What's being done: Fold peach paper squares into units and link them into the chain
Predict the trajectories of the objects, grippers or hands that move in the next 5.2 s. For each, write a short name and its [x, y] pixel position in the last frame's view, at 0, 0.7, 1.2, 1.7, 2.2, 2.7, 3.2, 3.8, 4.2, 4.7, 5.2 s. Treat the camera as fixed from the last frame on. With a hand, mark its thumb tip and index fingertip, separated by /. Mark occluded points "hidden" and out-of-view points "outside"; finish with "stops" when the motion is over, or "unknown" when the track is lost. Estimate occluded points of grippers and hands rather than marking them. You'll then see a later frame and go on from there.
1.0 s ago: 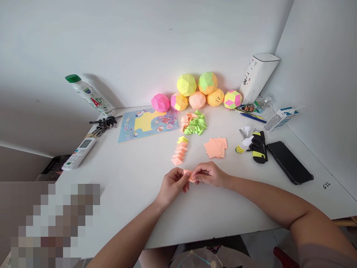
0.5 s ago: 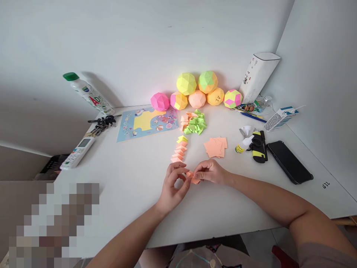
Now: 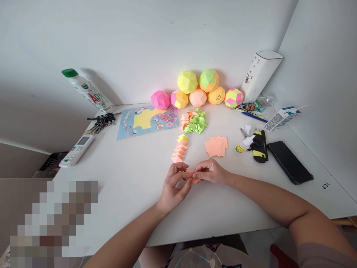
folded peach paper unit: [194, 177] [194, 178] [193, 178] [192, 178] [192, 178] [188, 167] [187, 171] [189, 173] [190, 171] stops
left hand: [190, 178]/[194, 180] [189, 178]/[192, 180] [188, 175]/[191, 178] [162, 155]/[163, 157] [149, 150]/[147, 151] [181, 163]/[183, 171] [188, 171]/[184, 177] [190, 171]/[189, 177] [192, 174]/[190, 180] [194, 177]/[192, 184] [193, 174]/[192, 183]
right hand: [194, 176]/[194, 177] [195, 177]/[194, 178] [194, 177]/[195, 178] [194, 177]/[195, 178] [193, 177]/[195, 178] [195, 170]/[189, 169] [195, 169]/[194, 173] [194, 177]/[190, 179] [193, 175]/[192, 178] [195, 173]/[195, 175] [194, 173]/[197, 171]

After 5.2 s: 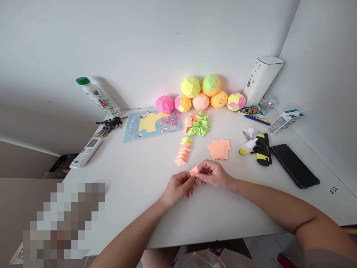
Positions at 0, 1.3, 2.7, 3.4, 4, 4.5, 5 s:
folded peach paper unit: [194, 171] [195, 176] [194, 178] [192, 181] [193, 183] [194, 175] [193, 173]
left hand: [196, 176]/[196, 185] [196, 179]/[190, 189] [195, 178]/[191, 188] [191, 172]/[184, 186] [192, 172]/[185, 187] [190, 172]/[193, 175] [189, 170]/[189, 171]
right hand: [197, 176]/[200, 173] [199, 181]/[200, 182] [196, 179]/[199, 185] [198, 182]/[194, 181] [198, 187]/[191, 183] [198, 178]/[193, 173] [197, 173]/[195, 175]

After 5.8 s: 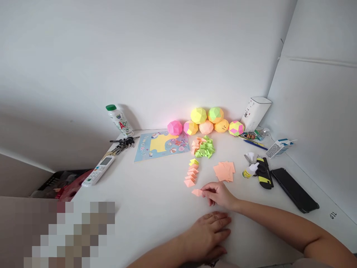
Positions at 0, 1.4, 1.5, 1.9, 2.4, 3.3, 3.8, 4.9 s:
folded peach paper unit: [197, 193] [187, 186] stops
peach paper square: [222, 172] [222, 172] [222, 172] [225, 173] [224, 184] [216, 185] [210, 180] [217, 184]
left hand: [229, 256]/[234, 234] [221, 244]/[229, 238] [221, 244]/[229, 240] [220, 231]/[226, 231] [210, 198]/[212, 193] [205, 184]/[203, 196] [205, 182]/[205, 188] [212, 192]/[212, 194]
right hand: [202, 192]/[201, 195] [206, 179]/[204, 180] [214, 179]/[210, 173] [217, 181]/[213, 176] [223, 174]/[219, 176] [216, 185]/[218, 193] [216, 193]/[212, 195] [214, 193]/[211, 190]

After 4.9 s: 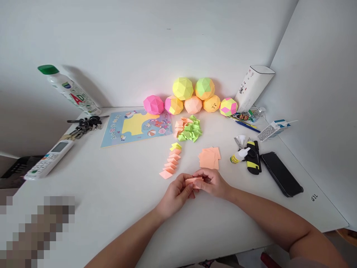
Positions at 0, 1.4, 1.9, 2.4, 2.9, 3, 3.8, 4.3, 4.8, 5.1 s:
peach paper square: [194, 182] [196, 182] [196, 182] [195, 180] [198, 184] [198, 183] [200, 185] [198, 185] [196, 182] [198, 182]
right hand: [196, 183]/[194, 179] [196, 179]/[195, 184] [195, 179]/[195, 184] [195, 181]/[194, 182] [195, 190]/[195, 188] [195, 189]/[198, 190] [199, 192]/[195, 190] [200, 187]/[199, 186] stops

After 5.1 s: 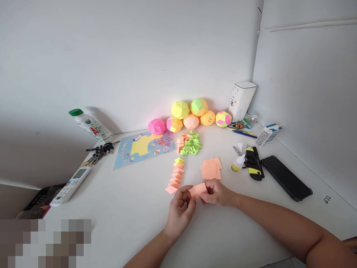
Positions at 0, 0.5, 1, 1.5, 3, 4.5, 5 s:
left hand: [194, 197]/[192, 188] [195, 192]/[195, 187] [198, 192]/[196, 198] [198, 193]/[195, 202] [191, 189]/[193, 197] stops
right hand: [201, 197]/[202, 199] [199, 194]/[201, 197] [198, 190]/[203, 196] [199, 193]/[203, 196] [202, 198]/[205, 197] [202, 196]/[198, 186] [198, 198]/[197, 199]

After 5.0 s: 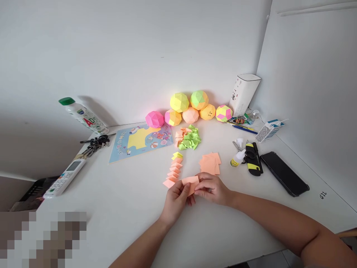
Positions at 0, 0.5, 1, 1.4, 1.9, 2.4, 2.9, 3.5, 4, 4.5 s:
peach paper square: [191, 184] [192, 182] [192, 180] [193, 180] [192, 180] [193, 182] [196, 186] [198, 189] [193, 186] [195, 182]
left hand: [192, 182]/[193, 189] [196, 187]/[197, 188] [196, 186]/[195, 193] [196, 186]/[195, 194] [196, 186]/[195, 194] [196, 186]/[195, 194] [197, 189]/[199, 191] [197, 194]/[197, 187] [193, 190]/[193, 184] [193, 187]/[193, 186]
right hand: [197, 192]/[196, 194] [197, 186]/[197, 187] [197, 184]/[196, 185] [198, 183]/[197, 185] [198, 184]/[197, 184] [198, 180]/[199, 178] [199, 191]/[194, 182] [202, 196]/[194, 183] [199, 187]/[195, 177] [198, 183]/[197, 183]

